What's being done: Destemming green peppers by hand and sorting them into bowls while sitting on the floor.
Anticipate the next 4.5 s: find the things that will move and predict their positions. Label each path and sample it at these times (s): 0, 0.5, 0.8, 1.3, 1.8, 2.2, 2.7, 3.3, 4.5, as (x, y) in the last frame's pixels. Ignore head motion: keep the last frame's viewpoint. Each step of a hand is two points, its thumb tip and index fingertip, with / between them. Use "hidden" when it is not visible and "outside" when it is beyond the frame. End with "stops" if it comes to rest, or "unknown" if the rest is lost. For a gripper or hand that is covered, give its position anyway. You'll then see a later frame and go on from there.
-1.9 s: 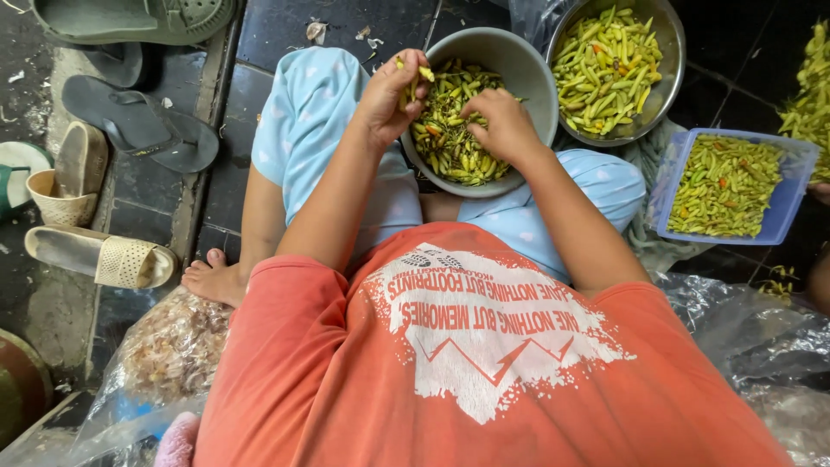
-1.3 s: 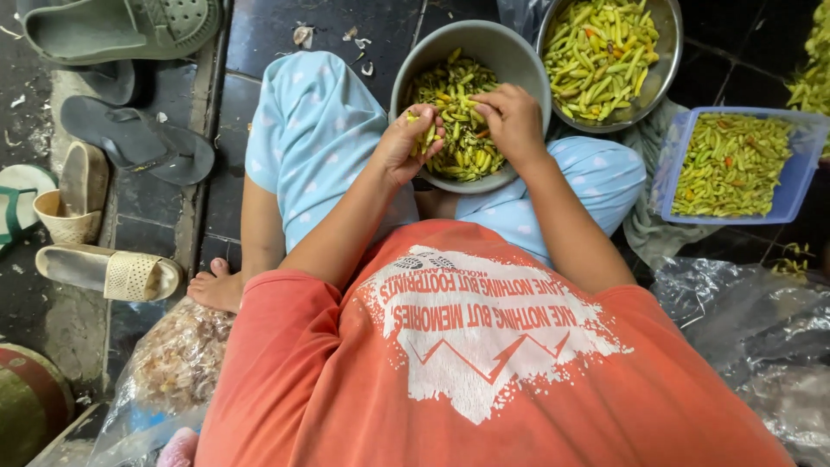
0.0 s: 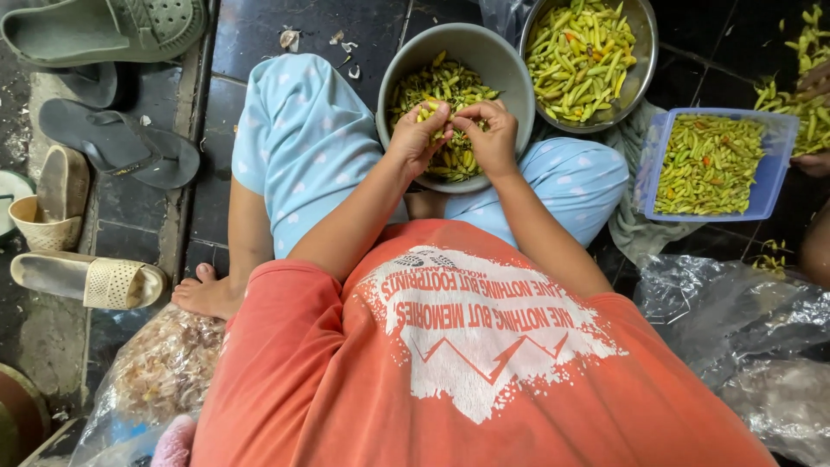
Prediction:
handful of green peppers: (432, 125) (422, 129) (425, 134) (435, 128) (444, 108) (437, 110) (397, 107) (439, 146) (422, 119)
left hand: (447, 105)/(443, 106) (430, 91)/(433, 110) (438, 112)/(440, 113) (451, 111)/(445, 113) (468, 94)/(460, 98) (458, 99)/(454, 97) (400, 75)/(408, 83) (461, 137)/(459, 133) (442, 103)/(437, 102)
right hand: (453, 117)/(457, 118) (468, 96)/(463, 87) (471, 106)/(469, 101) (472, 104)/(478, 99) (477, 93)/(475, 105) (464, 104)/(463, 104) (455, 124)/(454, 106) (464, 122)/(468, 120) (447, 105)/(458, 108)

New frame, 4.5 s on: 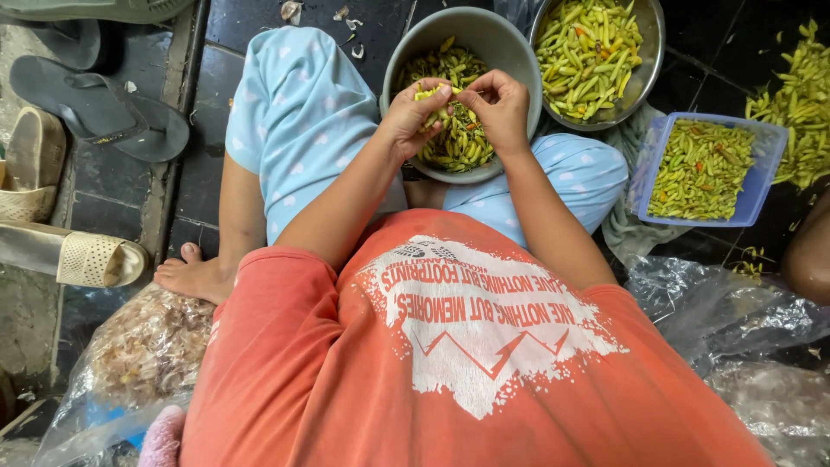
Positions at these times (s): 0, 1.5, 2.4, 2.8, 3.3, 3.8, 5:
handful of green peppers: (429, 104) (437, 113) (430, 104) (423, 101) (417, 109) (441, 122) hidden
left hand: (451, 88)/(446, 86) (464, 133)/(455, 126) (455, 95)/(452, 85) (436, 77)/(431, 78) (433, 84)/(430, 86) (467, 121)/(461, 125) (627, 48)/(615, 39)
right hand: (456, 90)/(468, 94) (458, 110)/(462, 116) (464, 98)/(459, 93) (451, 121)/(461, 134) (466, 108)/(470, 100) (472, 101)/(477, 103) (506, 118)/(512, 124)

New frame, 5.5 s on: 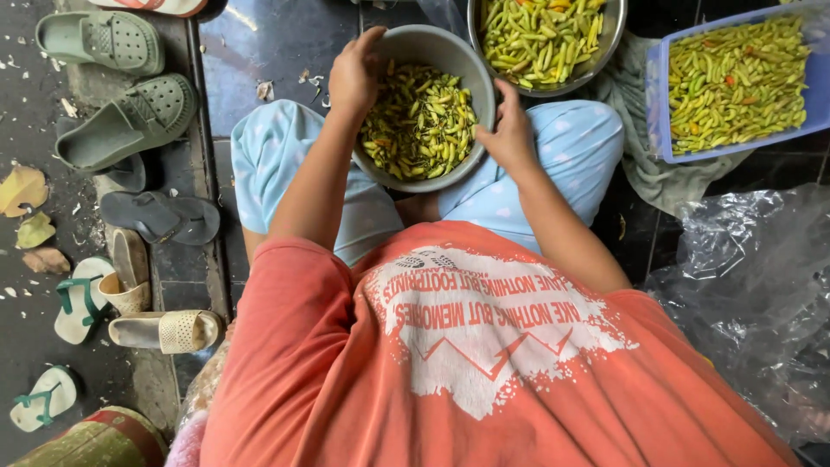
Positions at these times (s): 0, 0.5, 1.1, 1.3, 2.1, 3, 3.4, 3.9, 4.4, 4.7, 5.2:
gray plastic bowl of peppers: (418, 109) (414, 84) (422, 93) (421, 111) (414, 114) stops
handful of green peppers: hidden hidden hidden hidden hidden (389, 144) (396, 151) (392, 153) (378, 141) (385, 157) (406, 151)
left hand: (379, 56)/(379, 34) (343, 106)/(327, 81) (345, 117)/(334, 96) (350, 125)/(343, 108) (427, 156)/(422, 136) (401, 136)/(399, 132) (398, 138)/(404, 138) (390, 141)/(388, 139) (372, 124)/(378, 122) (384, 138)/(385, 128) (416, 138)/(422, 140)
right hand: (475, 127)/(502, 80) (489, 79)/(497, 68) (508, 81)/(505, 73) (475, 94)/(488, 88) (428, 141)/(429, 135) (402, 134)/(398, 129) (398, 158)/(405, 161) (403, 135)/(405, 129) (404, 132)/(390, 124) (398, 110)/(406, 105) (412, 136)/(420, 131)

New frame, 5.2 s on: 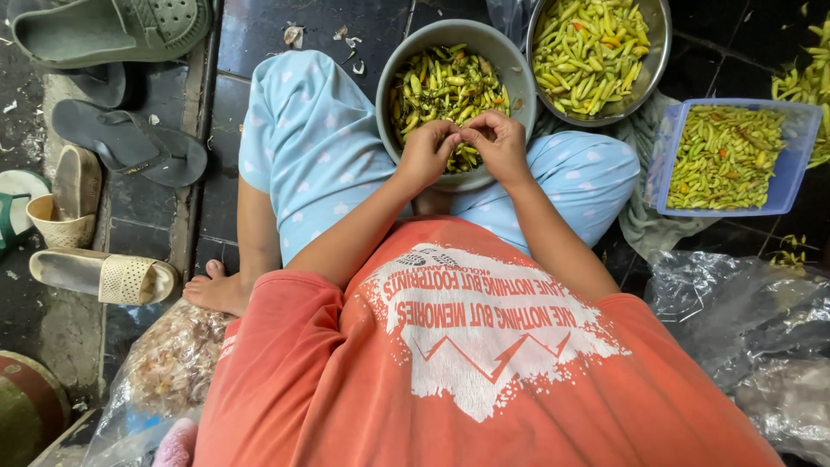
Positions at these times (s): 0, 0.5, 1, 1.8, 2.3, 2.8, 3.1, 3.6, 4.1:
handful of green peppers: (444, 141) (427, 143) (431, 138) (396, 121) (426, 104) (401, 120) (370, 99) (404, 133) (418, 155)
left hand: (458, 131)/(463, 135) (428, 125)/(443, 121) (446, 125)/(444, 125) (415, 110)/(411, 103) (444, 97)/(448, 91) (426, 126)/(412, 126) (392, 102)/(395, 100) (399, 104)/(406, 104) (417, 120)/(428, 129)
right hand: (456, 129)/(465, 125) (458, 84)/(459, 76) (447, 140)/(455, 149) (446, 111)/(450, 110) (453, 90)/(458, 93) (423, 128)/(428, 129) (436, 147)/(427, 145) (435, 114)/(441, 104) (444, 93)/(440, 83)

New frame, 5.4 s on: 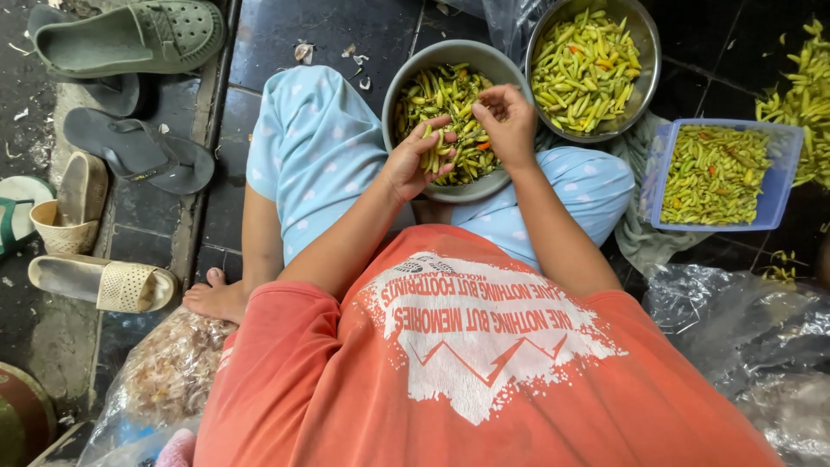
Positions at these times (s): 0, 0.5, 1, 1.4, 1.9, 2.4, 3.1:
left hand: (438, 130)/(449, 121) (442, 130)/(448, 128) (430, 113)/(440, 128) (442, 123)/(459, 133) (456, 144)/(453, 137) (455, 149)/(465, 140) (456, 133)/(451, 132)
right hand: (473, 104)/(479, 94) (453, 151)/(451, 145) (471, 71)/(467, 69) (465, 133)/(464, 130) (464, 126)/(464, 127) (462, 91)/(471, 77) (458, 128)/(458, 125)

